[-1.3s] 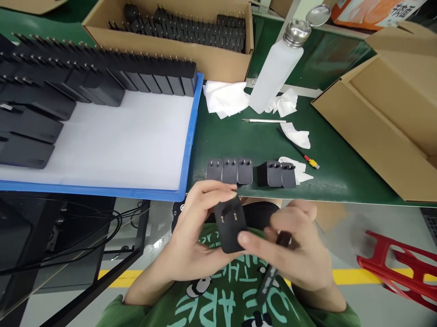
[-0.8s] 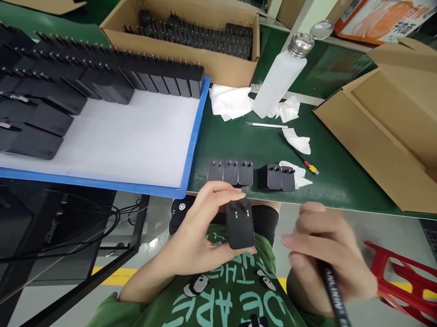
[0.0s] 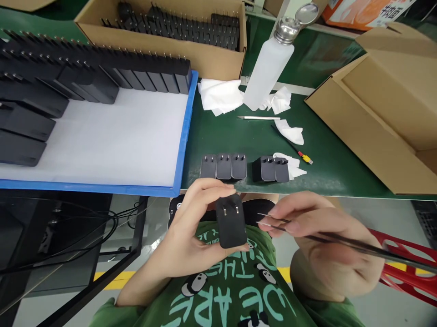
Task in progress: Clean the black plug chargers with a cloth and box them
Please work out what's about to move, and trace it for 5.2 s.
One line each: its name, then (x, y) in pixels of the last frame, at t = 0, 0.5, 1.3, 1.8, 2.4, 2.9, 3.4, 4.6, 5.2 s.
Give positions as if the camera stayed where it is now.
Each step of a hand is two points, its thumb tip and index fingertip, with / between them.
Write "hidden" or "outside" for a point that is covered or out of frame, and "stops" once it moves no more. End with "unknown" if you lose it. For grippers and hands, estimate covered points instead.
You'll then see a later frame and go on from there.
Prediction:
black plug charger: (231, 221) (233, 221) (233, 217) (232, 214) (232, 213) (230, 214) (224, 208) (228, 217) (228, 218)
black tweezers: (345, 242) (340, 265) (332, 252) (326, 245) (322, 242) (318, 240) (271, 249) (316, 288) (310, 284)
left hand: (241, 242)/(235, 193) (241, 241)/(237, 193) (243, 238)/(238, 189) (242, 237)/(237, 187) (241, 236)/(238, 187) (239, 234)/(233, 186) (233, 225)/(226, 182) (238, 235)/(231, 189) (239, 235)/(232, 191)
right hand: (331, 256)/(292, 228) (278, 253)/(280, 257) (275, 242)/(277, 248) (277, 237)/(273, 240) (273, 237)/(270, 238) (270, 228)/(265, 235) (259, 215)/(242, 215) (273, 265)/(285, 267) (275, 261)/(277, 263)

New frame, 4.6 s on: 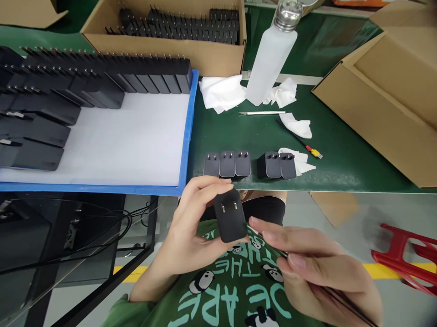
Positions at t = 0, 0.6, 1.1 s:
right hand: (280, 264)/(289, 267) (281, 259)/(281, 262) (282, 260)/(278, 259)

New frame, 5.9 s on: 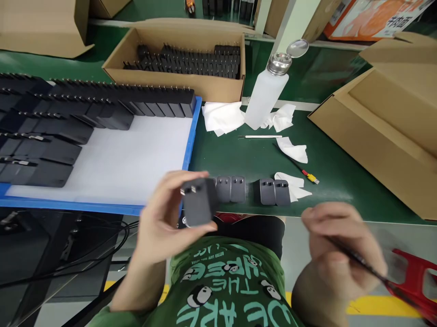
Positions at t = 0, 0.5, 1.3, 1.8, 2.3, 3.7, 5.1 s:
black plug charger: (199, 202) (195, 189) (204, 191) (190, 189) hidden (190, 266) hidden
black plug charger: hidden (210, 189) (217, 186) (201, 184) hidden (185, 239) hidden
black plug charger: (223, 189) (223, 189) (223, 189) (215, 189) hidden (184, 202) hidden
black plug charger: (238, 189) (238, 189) (238, 189) (230, 188) (229, 192) (262, 197) (245, 180)
black plug charger: (266, 192) (266, 192) (266, 192) (246, 189) (245, 192) (257, 222) (259, 186)
black plug charger: (282, 193) (282, 193) (282, 193) (263, 193) (261, 194) (253, 244) (274, 194)
black tweezers: (358, 259) (323, 176) (308, 172) (310, 178) stops
left hand: (215, 224)/(200, 178) (199, 203)/(201, 175) (220, 204)/(220, 168) (209, 199)/(207, 167) (228, 202)/(226, 172) (143, 203)/(204, 201) unknown
right hand: (341, 240)/(323, 222) (319, 183)/(313, 166) (306, 173)/(306, 160) (255, 202)/(255, 174) (242, 207)/(242, 171) (279, 189)/(236, 197) (166, 273)/(140, 231)

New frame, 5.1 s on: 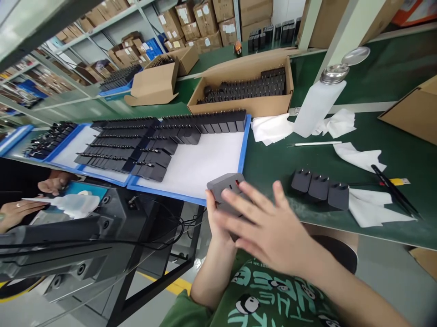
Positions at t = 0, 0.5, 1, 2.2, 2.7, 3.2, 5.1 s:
right hand: (245, 240)/(228, 204) (274, 212)/(270, 175) (265, 245)/(254, 205) (280, 254)/(289, 194) (345, 207)/(294, 192) (282, 246)/(297, 199) unknown

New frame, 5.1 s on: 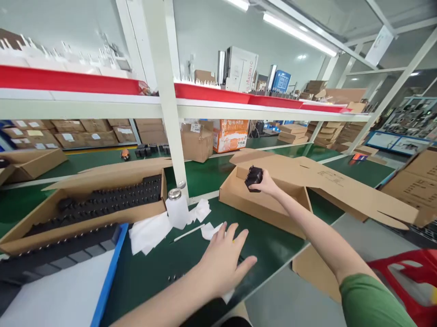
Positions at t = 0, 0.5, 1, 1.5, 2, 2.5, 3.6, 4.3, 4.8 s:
black plug charger: hidden hidden hidden (180, 285) (173, 309) (165, 307) outside (271, 281) (272, 278)
black plug charger: (189, 282) (189, 282) (189, 282) (185, 283) (187, 297) (181, 289) outside (289, 283) (287, 279)
black plug charger: (203, 280) (203, 280) (203, 280) (194, 278) (210, 285) (203, 276) (206, 311) (310, 286) (306, 280)
left hand: (251, 258)/(244, 229) (256, 213)/(250, 203) (237, 211)/(231, 196) (164, 324)/(166, 278) outside outside/(203, 309) (190, 288)/(198, 289) (221, 274)/(226, 274) (233, 241)/(238, 245)

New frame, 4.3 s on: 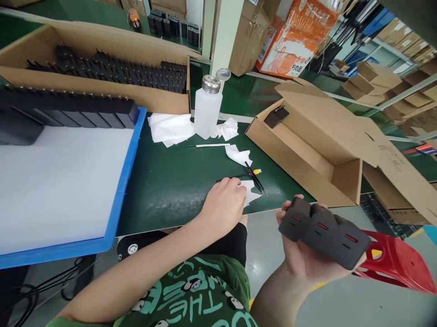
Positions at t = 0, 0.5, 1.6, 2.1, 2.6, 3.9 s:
black plug charger: (295, 221) (291, 217) (245, 206) (243, 207) (241, 207) (247, 212)
black plug charger: (321, 232) (311, 225) (264, 215) (262, 216) (259, 218) (265, 209)
black plug charger: (349, 244) (334, 234) (283, 230) (281, 231) (279, 231) (282, 207)
black tweezers: (254, 177) hidden (264, 229) (263, 230) (261, 230) (178, 192)
left hand: (240, 195)/(243, 196) (259, 173)/(261, 179) (250, 233)/(258, 225) (250, 235)/(254, 225) (248, 234)/(252, 224) (239, 218)/(253, 178)
right hand: (368, 240)/(332, 217) (348, 229)/(333, 222) (300, 219)/(274, 201) (299, 223)/(274, 203) (296, 223)/(276, 210) (276, 198)/(257, 189)

